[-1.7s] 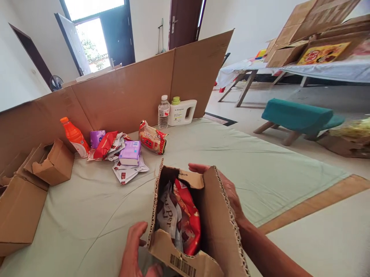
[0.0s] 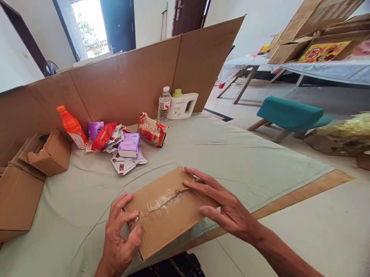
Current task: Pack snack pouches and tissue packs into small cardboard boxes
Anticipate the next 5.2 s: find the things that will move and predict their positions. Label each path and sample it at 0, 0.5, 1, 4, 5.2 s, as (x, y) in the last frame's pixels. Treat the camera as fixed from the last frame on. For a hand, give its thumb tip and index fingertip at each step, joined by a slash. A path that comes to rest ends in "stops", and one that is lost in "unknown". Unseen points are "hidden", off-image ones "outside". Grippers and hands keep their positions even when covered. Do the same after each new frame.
cardboard box with snack pouches: (168, 212) (173, 211) (242, 195) (176, 132) (176, 132)
small cardboard box: (19, 202) (19, 202) (19, 202) (75, 196) (95, 211)
left hand: (136, 224)/(140, 217) (128, 225)/(132, 214) (164, 226)/(160, 190) (51, 226)/(58, 222) (49, 266)/(63, 260)
right hand: (198, 204)/(186, 181) (204, 228)/(172, 188) (246, 237)/(228, 192) (172, 186)/(162, 177) (172, 182)/(168, 175)

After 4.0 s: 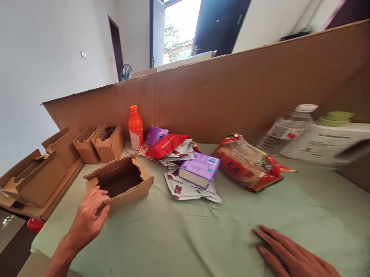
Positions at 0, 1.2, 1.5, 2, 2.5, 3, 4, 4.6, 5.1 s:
small cardboard box: (120, 185) (126, 214) (126, 215) (129, 214) (129, 216) (129, 212) (130, 213) (128, 215) (129, 218)
left hand: (105, 203)/(110, 203) (98, 236)/(110, 241) (96, 237)/(112, 238) (99, 237)/(113, 236) (99, 241)/(113, 239) (102, 237)/(114, 233) (102, 237)/(113, 236) (102, 239)/(114, 239) (102, 242)/(114, 241)
right hand: (259, 251)/(242, 226) (260, 244)/(252, 229) (260, 244)/(251, 229) (259, 244)/(250, 229) (258, 243)/(249, 228) (258, 243)/(249, 229) (231, 240)/(221, 228) (209, 234)/(200, 220) (189, 224)/(179, 211)

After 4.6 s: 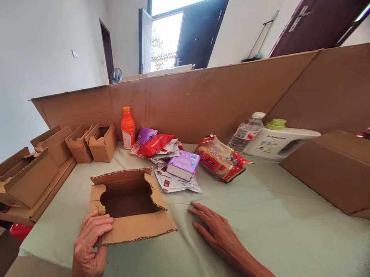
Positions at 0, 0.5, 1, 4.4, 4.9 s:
purple tissue pack: (183, 165) (183, 165) (183, 165) (177, 168) (174, 167)
right hand: (194, 222)/(186, 211) (177, 215)/(169, 204) (167, 207)/(161, 196) (182, 172)/(184, 166) (180, 178)/(174, 153)

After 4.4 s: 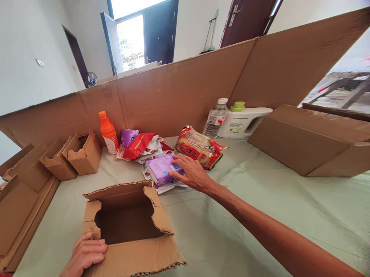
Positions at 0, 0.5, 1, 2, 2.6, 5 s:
small cardboard box: hidden hidden (126, 227) (127, 241) (129, 235) hidden
purple tissue pack: (164, 168) (160, 167) (175, 178) (128, 229) (120, 223) (120, 223)
right hand: (169, 172)/(170, 165) (168, 179)/(158, 153) (177, 188)/(173, 167) (123, 227)/(125, 212) (131, 204)/(127, 204) (127, 135)/(132, 130)

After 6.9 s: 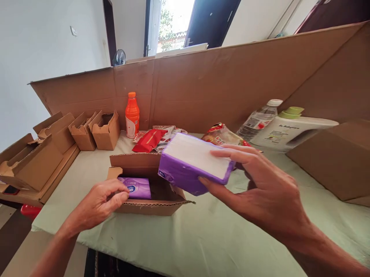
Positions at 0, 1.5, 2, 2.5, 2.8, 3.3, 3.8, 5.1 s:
small cardboard box: (147, 191) (140, 189) (139, 194) (139, 191) (135, 191) (137, 189) (136, 191) (215, 210)
purple tissue pack: (135, 188) (132, 191) (129, 194) (129, 193) (123, 188) (123, 188) (123, 183) hidden
purple tissue pack: (195, 164) (221, 208) (145, 165) (147, 180) (145, 185) (145, 185) (145, 182) hidden
left hand: (125, 193)/(132, 197) (125, 192)/(134, 188) (122, 190)/(130, 198) (122, 195)/(127, 201) (108, 195)/(120, 194) (109, 201)/(111, 189) (109, 194)/(106, 178) unknown
right hand: (201, 171)/(205, 152) (223, 206)/(221, 182) (159, 168)/(167, 138) (159, 186)/(141, 172) (168, 182)/(158, 174) (167, 202)/(159, 181) (159, 182)/(150, 171) (269, 258)/(239, 211)

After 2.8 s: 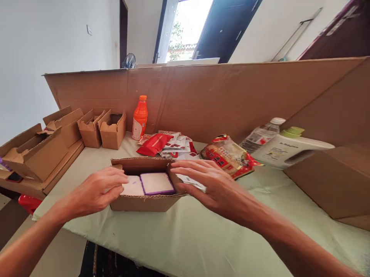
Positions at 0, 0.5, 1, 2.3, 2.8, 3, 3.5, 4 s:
small cardboard box: (145, 189) (137, 189) (134, 193) (171, 212) outside outside stops
left hand: (120, 188)/(131, 189) (118, 195)/(121, 185) (117, 188)/(115, 173) unknown
right hand: (180, 182)/(168, 174) (174, 202)/(167, 182) (168, 182)/(158, 171) (271, 262)/(244, 216) outside outside (181, 219)/(174, 205) unknown

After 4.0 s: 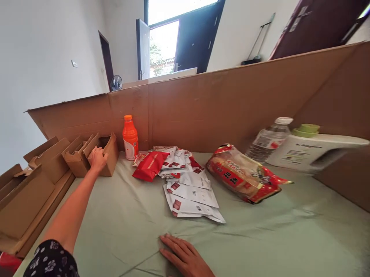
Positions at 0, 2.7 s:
small open cardboard box: (103, 155) outside
red and gold snack bag: (244, 174) (164, 269)
left hand: (112, 150)/(108, 145) outside

